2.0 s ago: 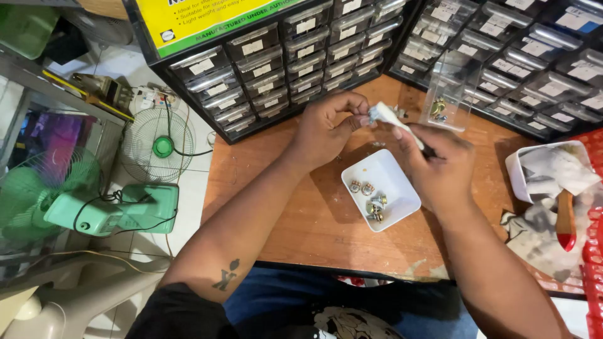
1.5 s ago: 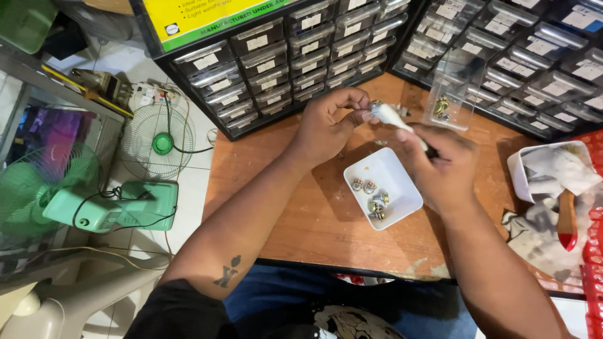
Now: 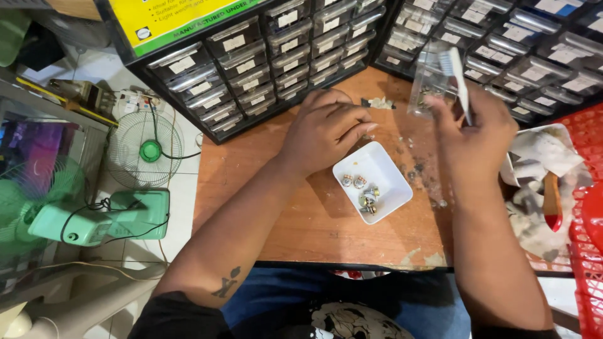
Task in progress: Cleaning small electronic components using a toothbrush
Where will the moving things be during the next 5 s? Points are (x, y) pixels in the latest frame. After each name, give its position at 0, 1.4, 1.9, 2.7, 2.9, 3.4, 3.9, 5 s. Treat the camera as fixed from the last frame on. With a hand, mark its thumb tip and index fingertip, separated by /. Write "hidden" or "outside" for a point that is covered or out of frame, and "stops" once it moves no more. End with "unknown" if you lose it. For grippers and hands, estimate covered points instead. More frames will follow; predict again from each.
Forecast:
white toothbrush: (463, 89) (429, 119) (409, 108) (393, 112) (395, 117) (401, 109) (396, 113) (394, 114)
small metal potentiometer: (360, 182) (381, 117) (364, 98) (364, 99) (360, 98) (362, 102) stops
left hand: (372, 124)/(364, 122) (380, 130)/(378, 107) (360, 107)/(363, 95) (363, 105)/(368, 95) (356, 104)/(361, 95) (358, 105)/(364, 100) stops
right hand: (422, 97)/(445, 93) (383, 125)/(397, 118) (413, 113)/(394, 114) (382, 118)/(387, 116) (384, 121)/(390, 117) (392, 118)/(397, 114) (381, 119)/(390, 113) (379, 119)/(387, 113)

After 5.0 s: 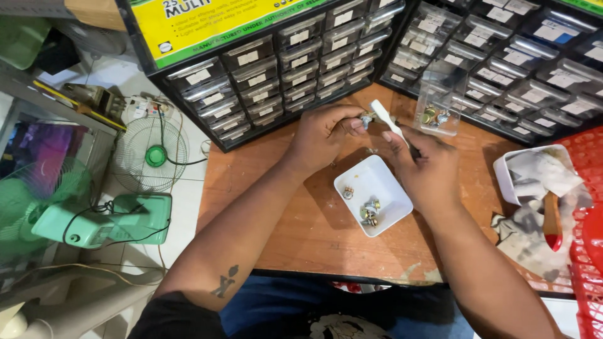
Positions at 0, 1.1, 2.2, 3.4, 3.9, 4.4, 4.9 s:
white toothbrush: (397, 130) (394, 133) (391, 135) (398, 128) (393, 134) (398, 137) (400, 148)
small metal potentiometer: (366, 120) (367, 119) (364, 117) (365, 116) (367, 116) (382, 130) (381, 131)
left hand: (363, 118)/(367, 116) (354, 118)/(366, 110) (359, 115)/(365, 111) (359, 117)/(366, 114) (362, 120)/(369, 116) (374, 131)/(378, 121) (386, 148)/(383, 123)
right hand: (381, 134)/(389, 128) (388, 137)/(390, 132) (380, 141)/(387, 134) (388, 135)/(394, 129) (382, 137)/(386, 133) (378, 138)/(387, 131) (392, 140)/(392, 138)

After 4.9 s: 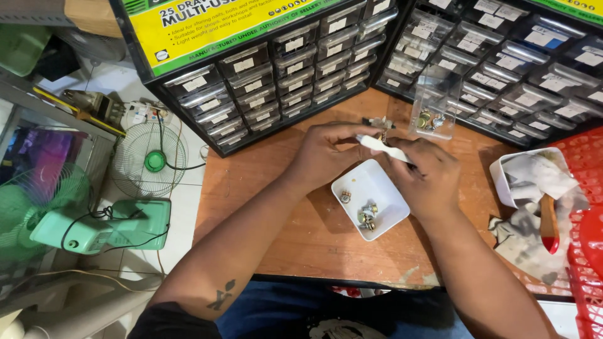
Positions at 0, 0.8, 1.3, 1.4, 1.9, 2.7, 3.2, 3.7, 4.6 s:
white toothbrush: (396, 153) (395, 145) (391, 142) (395, 137) (392, 138) (386, 143) (410, 150) (496, 116) (424, 173)
small metal potentiometer: (377, 137) (362, 129) (363, 126) (365, 126) (363, 123) (362, 126) (379, 158) hidden hidden
small metal potentiometer: (345, 196) (345, 196) (345, 196) (345, 196) (345, 196) (345, 196) (345, 196) (345, 196) (386, 146)
left hand: (381, 154)/(378, 130) (362, 129)/(367, 127) (358, 124)/(363, 126) (359, 126)/(366, 130) (358, 123)/(363, 130) (361, 124)/(366, 132) (377, 155)/(381, 150) (376, 156)/(379, 153) (362, 130)/(368, 131)
right hand: (388, 146)/(388, 145) (385, 147)/(388, 144) (389, 144)/(391, 149) (393, 139)/(393, 144) (390, 141)/(389, 148) (379, 143)/(378, 147) (377, 149)/(388, 146) (478, 104)/(471, 118) (404, 151)/(396, 159)

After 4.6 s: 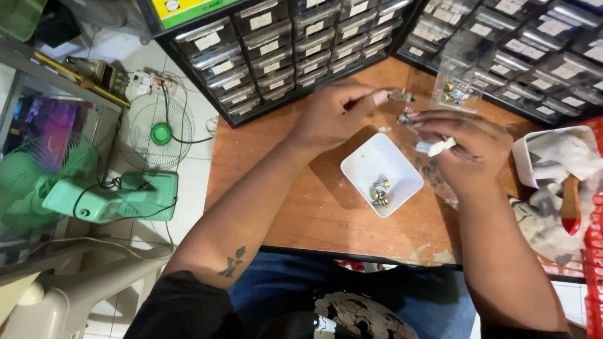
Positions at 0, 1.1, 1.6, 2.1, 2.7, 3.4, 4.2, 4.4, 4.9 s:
white toothbrush: (447, 145) (421, 110) (415, 115) (423, 114) (413, 116) (426, 104) (427, 105) (427, 106) (404, 120)
small metal potentiometer: (406, 117) (387, 99) (386, 95) (385, 95) (384, 96) (383, 94) (382, 85) (378, 88) (382, 91)
left hand: (383, 98)/(387, 100) (384, 103)/(387, 94) (382, 97)/(385, 89) (381, 100)/(384, 89) (380, 97)/(384, 89) (379, 96)/(382, 89) (384, 96)/(378, 69) (390, 102)/(382, 78) (386, 101)/(375, 94)
right hand: (426, 122)/(417, 130) (416, 108)/(412, 121) (405, 116)/(406, 124) (412, 115)/(413, 120) (400, 117)/(401, 122) (414, 104)/(416, 109) (423, 101)/(408, 112) (423, 102)/(408, 115) (391, 122)/(393, 132)

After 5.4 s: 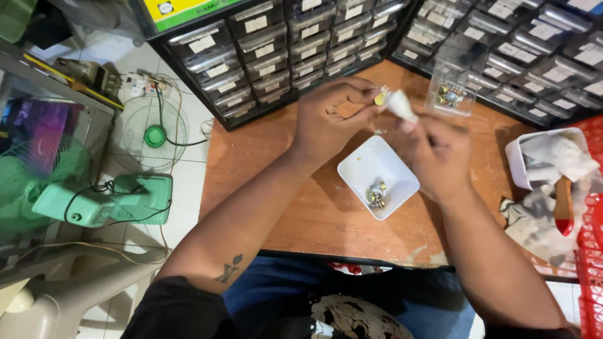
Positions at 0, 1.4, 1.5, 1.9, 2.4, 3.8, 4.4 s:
left hand: (390, 107)/(378, 101) (387, 105)/(375, 100) (384, 107)/(375, 101) (387, 106)/(377, 100) (389, 107)/(376, 102) (388, 107)/(376, 88) (404, 114)/(382, 93)
right hand: (406, 121)/(404, 132) (399, 119)/(402, 123) (384, 123)/(391, 123) (408, 116)/(408, 120) (398, 121)/(400, 125) (414, 118)/(408, 138) (400, 121)/(413, 135)

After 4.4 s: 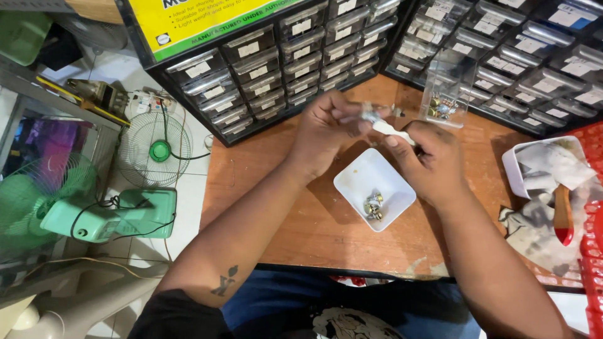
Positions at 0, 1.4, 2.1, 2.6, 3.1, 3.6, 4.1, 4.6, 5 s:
small metal potentiometer: (368, 114) (370, 125) (368, 122) (366, 121) (366, 122) (364, 121) (366, 119) (369, 126) (370, 130)
left hand: (389, 128)/(367, 109) (379, 139)/(363, 122) (374, 141)/(361, 122) (368, 139)/(357, 120) (367, 139)/(356, 121) (364, 135)/(353, 117) (366, 129)/(354, 120) (369, 138)/(357, 126) (369, 139)/(357, 130)
right hand: (389, 134)/(402, 146) (388, 140)/(394, 156) (391, 137)/(397, 154) (392, 136)/(398, 153) (391, 135)/(399, 152) (392, 134)/(397, 149) (385, 138)/(394, 139) (386, 141)/(393, 136) (387, 139)/(395, 132)

